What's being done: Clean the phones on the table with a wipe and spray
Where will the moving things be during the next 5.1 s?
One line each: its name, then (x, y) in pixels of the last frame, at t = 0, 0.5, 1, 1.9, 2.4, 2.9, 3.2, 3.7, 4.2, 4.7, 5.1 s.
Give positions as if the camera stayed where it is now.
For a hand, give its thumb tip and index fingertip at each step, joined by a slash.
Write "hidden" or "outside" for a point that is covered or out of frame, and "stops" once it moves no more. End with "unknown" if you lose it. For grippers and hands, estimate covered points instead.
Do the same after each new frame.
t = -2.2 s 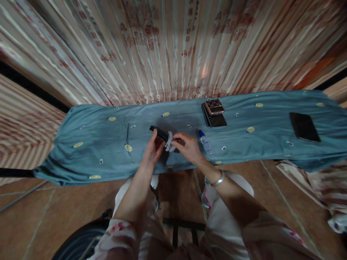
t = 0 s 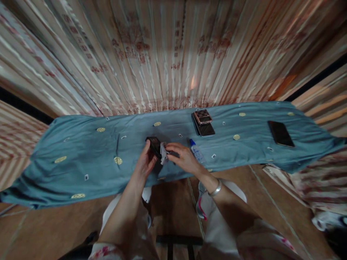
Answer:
small black phone: (155, 146) (167, 153) (159, 148) (160, 148) (157, 144) (163, 145) (165, 147) (179, 141) (209, 134) (209, 132) (208, 129)
grey-white wipe: (163, 153) (164, 148) (165, 150) (164, 151) (171, 152) (173, 151) (173, 150) (185, 156) (210, 149) (210, 145) (210, 144)
left hand: (150, 140)/(158, 140) (163, 144)/(166, 145) (154, 140)/(159, 142) (158, 141)/(160, 144) (153, 136)/(155, 139) (158, 137)/(160, 139) (161, 137)/(161, 140) (164, 135)/(171, 136) (169, 138)/(176, 138) stops
right hand: (167, 155)/(162, 151) (167, 149)/(164, 145) (168, 150)/(163, 149) (162, 156)/(164, 151) (170, 152)/(167, 151) (168, 158)/(171, 153) (166, 157)/(171, 154) (180, 152)/(182, 159) (210, 140)/(210, 142) (211, 136)/(211, 141) (211, 134)/(213, 141)

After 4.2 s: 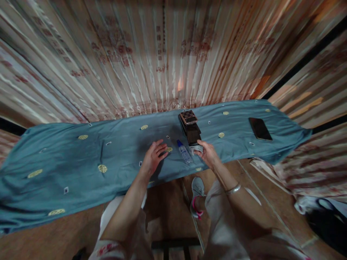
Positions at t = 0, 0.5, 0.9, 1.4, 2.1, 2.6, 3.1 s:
grey-white wipe: (196, 149) (197, 146) (196, 145) (196, 147) (193, 145) (192, 144) (171, 150)
left hand: (156, 141)/(163, 141) (155, 142)/(163, 143) (155, 143)/(163, 143) (157, 143)/(164, 144) (158, 144)/(165, 144) (158, 144)/(165, 144) (160, 144)/(172, 146)
right hand: (196, 141)/(196, 143) (197, 137)/(197, 141) (197, 134)/(199, 141) (196, 139)/(198, 143) (194, 138)/(195, 142) (193, 137)/(194, 140) (172, 150)/(169, 149)

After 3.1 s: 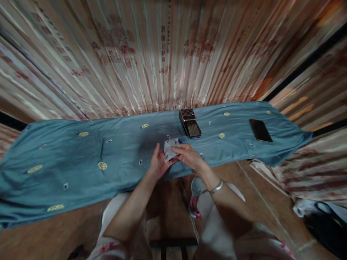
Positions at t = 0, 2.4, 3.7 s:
grey-white wipe: (171, 149) (158, 147) hidden
left hand: (160, 143)/(171, 145) (161, 152)/(159, 140) outside/(141, 241)

